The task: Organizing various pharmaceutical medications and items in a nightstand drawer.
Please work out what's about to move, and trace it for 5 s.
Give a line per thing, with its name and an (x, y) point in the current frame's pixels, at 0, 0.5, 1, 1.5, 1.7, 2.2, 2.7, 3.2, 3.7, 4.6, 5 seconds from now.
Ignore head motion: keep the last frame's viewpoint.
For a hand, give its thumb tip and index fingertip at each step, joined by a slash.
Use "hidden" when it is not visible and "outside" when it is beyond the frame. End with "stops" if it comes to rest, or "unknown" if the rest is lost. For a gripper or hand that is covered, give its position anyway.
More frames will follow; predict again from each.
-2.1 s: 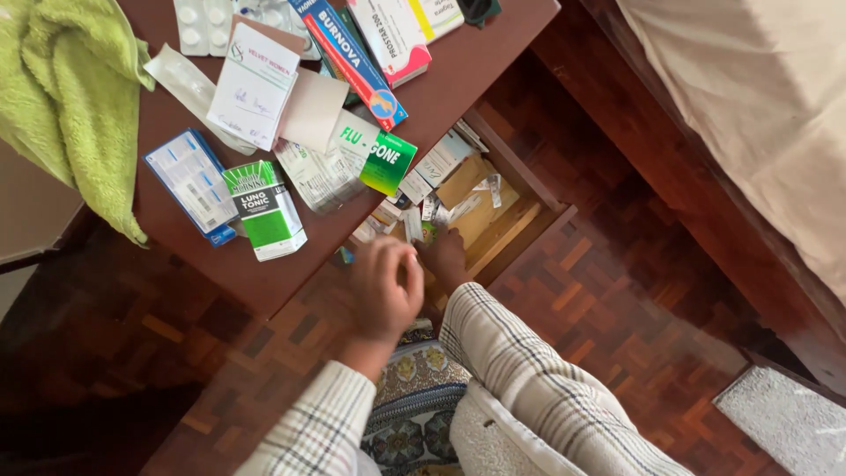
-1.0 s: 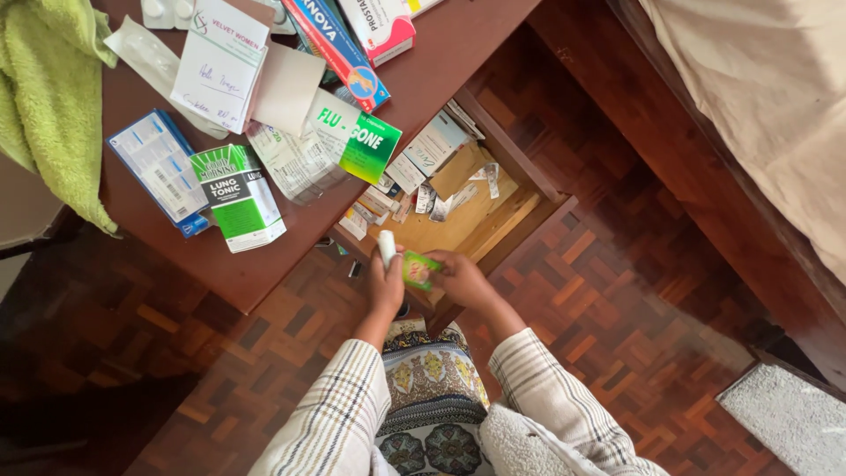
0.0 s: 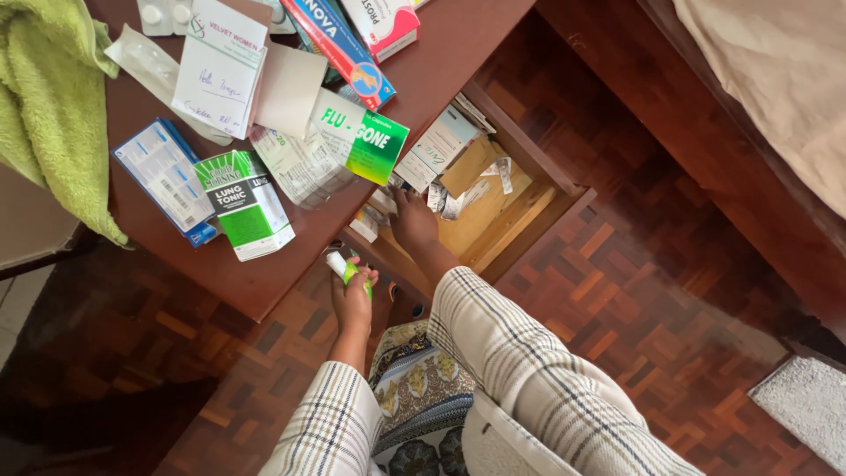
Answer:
white tube: (337, 264) (338, 267) (355, 265) (331, 272) (329, 273) (326, 277) (325, 279) (322, 285) (323, 285) (232, 266) (89, 133)
small green packet: (356, 275) (350, 275) (377, 283) (345, 284) (342, 286) (339, 289) (337, 292) (335, 297) (337, 299) (267, 294) (140, 157)
pair of white and orange medicine boxes: (368, 222) (369, 218) (412, 260) (369, 279) (367, 277) (369, 282) (368, 286) (364, 290) (367, 292) (285, 270) (169, 142)
bunch of blister packs and medicine packets: (383, 202) (383, 202) (383, 202) (383, 202) (383, 202) (384, 213) (362, 216) (368, 224) (373, 230) (356, 260) (227, 181)
left hand: (362, 272)/(356, 260) (362, 273)/(356, 266) (385, 263)/(379, 266) (366, 272)/(353, 257) (366, 271)/(351, 257) (365, 275)/(352, 264) (364, 278)/(352, 268) (360, 282)/(352, 274) (362, 283)/(352, 275) (313, 289)/(243, 261) (178, 157)/(93, 156)
right hand: (390, 217)/(390, 188) (351, 218)/(382, 208) (413, 273)/(420, 249) (398, 239)/(391, 238) (391, 228)/(393, 208) (385, 218)/(390, 214) (359, 208)/(354, 197) (357, 220)/(354, 205) (380, 224)/(368, 216) (386, 268)/(387, 214) (268, 173)/(282, 139)

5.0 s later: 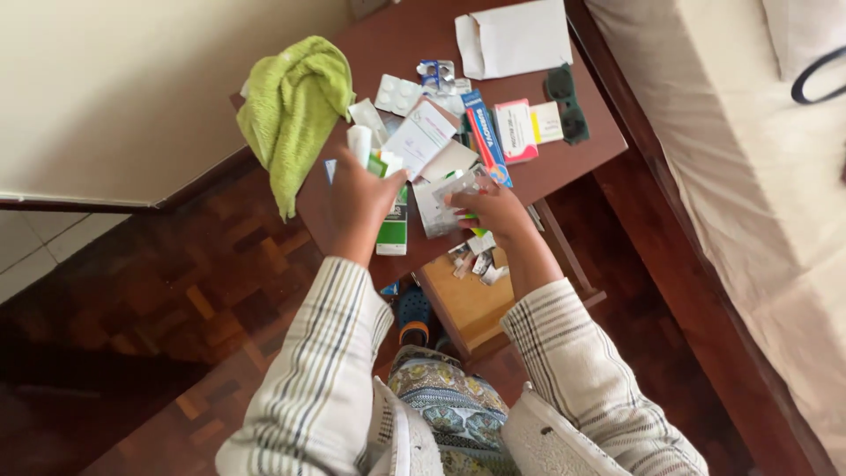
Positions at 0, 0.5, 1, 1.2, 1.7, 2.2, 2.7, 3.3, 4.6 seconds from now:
white tube: (360, 143) (364, 136) (346, 145) (352, 148) (368, 134) (383, 121) stops
small green packet: (377, 165) (379, 152) (361, 158) (356, 160) (344, 166) stops
pair of white and orange medicine boxes: (391, 163) (384, 136) (380, 150) (381, 151) (346, 139) stops
bunch of blister packs and medicine packets: (453, 196) (442, 158) (445, 169) stops
small brown envelope: (524, 252) (524, 252) (524, 252) (524, 252) (524, 252) (524, 252) (524, 252) (435, 297) (425, 306)
left hand: (406, 173)/(357, 156) (402, 160)/(355, 141) (375, 163)/(329, 140) (364, 162)/(335, 136) (414, 118)/(385, 79) (434, 185)/(433, 159) (473, 327)/(481, 314) (460, 296)/(458, 297) (450, 316)/(441, 294)
right hand: (450, 200)/(458, 184) (447, 195)/(471, 179) (464, 280)/(482, 258) (467, 295)/(478, 274) (458, 299)/(467, 281) (473, 322)/(484, 308) (460, 300)/(476, 266) (475, 352)/(470, 325) (529, 280)/(542, 270)

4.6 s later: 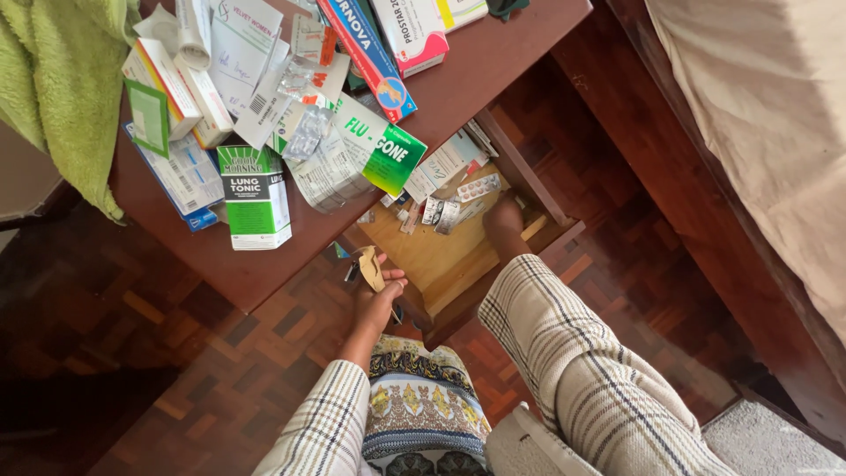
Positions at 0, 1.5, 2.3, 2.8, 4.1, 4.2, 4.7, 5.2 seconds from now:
small brown envelope: (371, 268) outside hidden hidden outside outside outside outside
white plastic test strip: hidden outside hidden hidden outside outside (228, 257) hidden
left hand: (397, 282)/(383, 255) outside unknown
right hand: (493, 206)/(507, 191) outside unknown

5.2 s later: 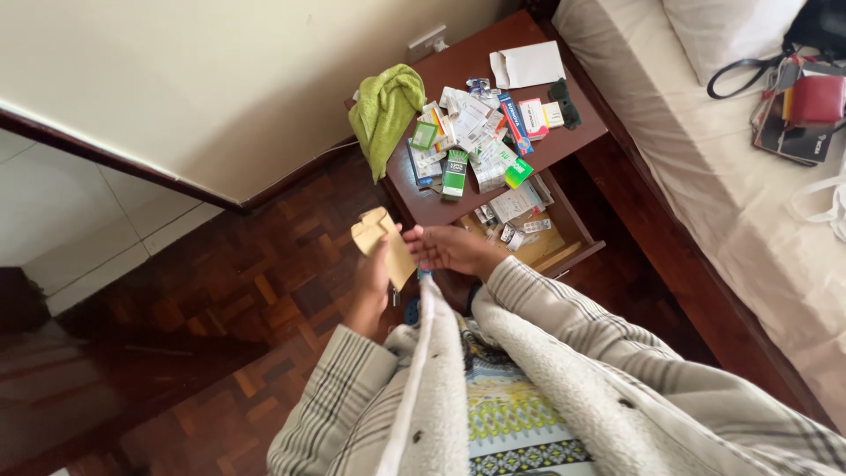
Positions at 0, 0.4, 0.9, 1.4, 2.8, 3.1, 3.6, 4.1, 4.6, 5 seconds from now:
small brown envelope: (385, 246) (418, 224) (433, 253) hidden hidden hidden hidden hidden hidden hidden
curled white printed pill wrapper: (512, 237) (512, 237) (512, 237) (512, 237) (512, 237) (512, 237) (512, 237) (512, 237) (495, 220) (493, 222)
left hand: (384, 239)/(397, 229) (410, 228)/(410, 227) (368, 260)/(360, 254) (383, 254)/(380, 248) (453, 258)/(456, 255) (464, 257)/(465, 257) (469, 273)/(470, 274) (458, 279)/(457, 279) (463, 274)/(462, 273) (464, 270)/(465, 268)
right hand: (420, 229)/(408, 239) (434, 239)/(429, 243) (444, 258)/(444, 260) (456, 262)/(458, 258) (505, 285)/(502, 282) (516, 282)/(510, 284) (498, 293)/(498, 288) (481, 264)/(492, 259) (478, 239)/(505, 237) (491, 252)/(502, 243)

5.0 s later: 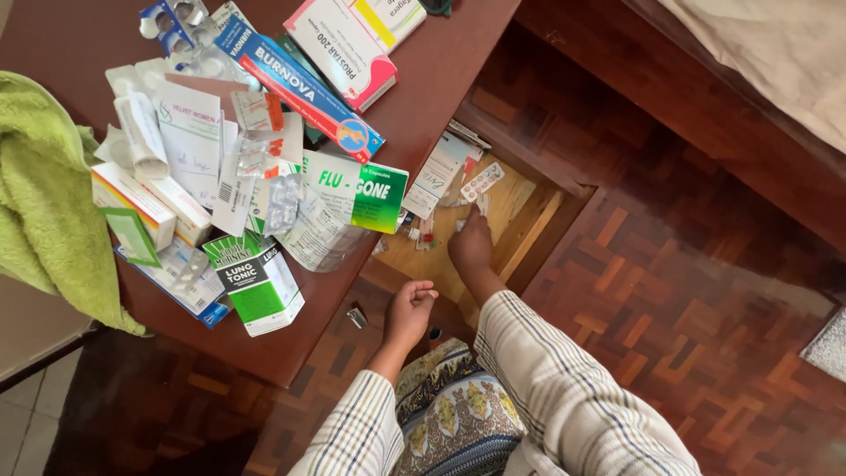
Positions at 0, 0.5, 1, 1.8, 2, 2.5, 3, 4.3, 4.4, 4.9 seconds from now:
curled white printed pill wrapper: (440, 244) (433, 282) (409, 289) (413, 289) (406, 296) (397, 296) (398, 292) (401, 300) stops
narrow white sachet strip: (482, 204) (482, 204) (485, 202) (410, 270) (392, 271) (381, 273) stops
small silver blister strip: hidden (466, 229) (466, 229) (466, 229) (466, 229) (458, 224) (389, 282) (381, 288) stops
left hand: (430, 294)/(430, 285) (439, 263)/(446, 265) (398, 266)/(417, 260) (398, 256)/(417, 262) (402, 265)/(410, 276) (395, 271)/(399, 272) (406, 270)/(397, 268) (396, 270)/(398, 279) stops
right hand: (462, 230)/(474, 202) (436, 282)/(430, 254) (474, 214)/(497, 195) (413, 284)/(416, 285) (431, 264)/(431, 260) (457, 230)/(470, 230) (410, 288)/(409, 284) (484, 181)/(475, 192) (490, 163)/(491, 160) (483, 157)/(484, 158)

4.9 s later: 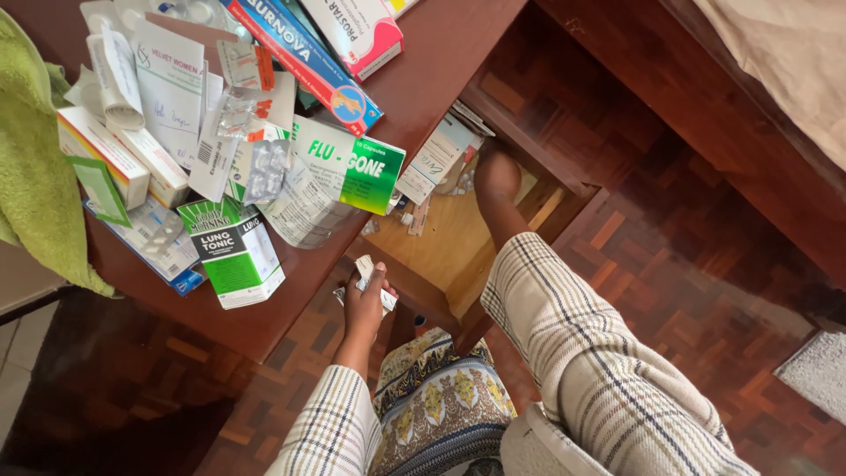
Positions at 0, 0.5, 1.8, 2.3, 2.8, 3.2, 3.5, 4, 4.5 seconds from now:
curled white printed pill wrapper: (383, 297) (389, 297) (228, 337) (190, 339) (171, 330) (130, 338) (132, 333) (132, 333) (128, 327)
narrow white sachet strip: (365, 267) (371, 267) (203, 296) (191, 310) (181, 299) (120, 296) stops
small red and green caps: hidden (473, 212) (273, 352) (225, 306) (212, 286) stops
left hand: (381, 266)/(383, 274) (385, 265)/(387, 274) (170, 323)/(178, 305) (185, 337)/(162, 326) (172, 335)/(139, 334) (152, 356)/(65, 369) (151, 361)/(55, 364) (152, 344)/(67, 367) (142, 327)/(53, 338)
right hand: (484, 151)/(484, 152) (487, 195)/(480, 194) (245, 354)/(228, 348) (235, 363)/(222, 303) (225, 361)/(219, 321) (228, 352)/(220, 319) (239, 351)/(228, 322) (352, 304)/(347, 293) (351, 307)/(346, 296)

